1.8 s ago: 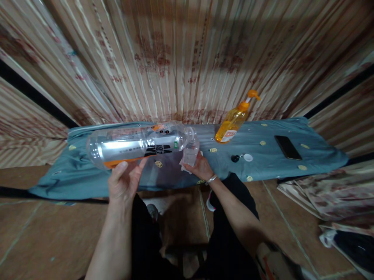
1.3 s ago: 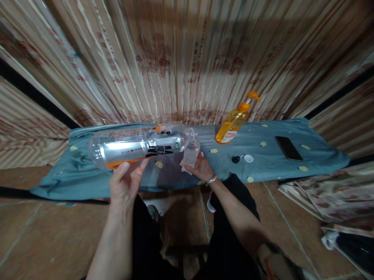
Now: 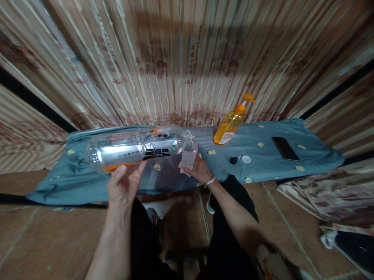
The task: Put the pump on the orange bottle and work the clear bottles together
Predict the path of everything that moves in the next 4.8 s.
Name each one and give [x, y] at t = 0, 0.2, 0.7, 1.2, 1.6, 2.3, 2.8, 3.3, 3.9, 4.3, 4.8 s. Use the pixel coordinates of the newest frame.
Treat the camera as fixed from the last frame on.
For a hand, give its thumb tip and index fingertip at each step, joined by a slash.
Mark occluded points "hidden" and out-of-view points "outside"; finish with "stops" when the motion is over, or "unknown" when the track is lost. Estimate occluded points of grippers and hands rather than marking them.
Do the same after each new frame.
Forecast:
left hand: [129, 163]/[120, 150] [129, 163]/[120, 150] [129, 163]/[120, 150] [128, 164]/[121, 149] [128, 163]/[120, 151] [128, 164]/[121, 155] [128, 164]/[122, 157] [129, 164]/[124, 159] [129, 164]/[121, 155] stops

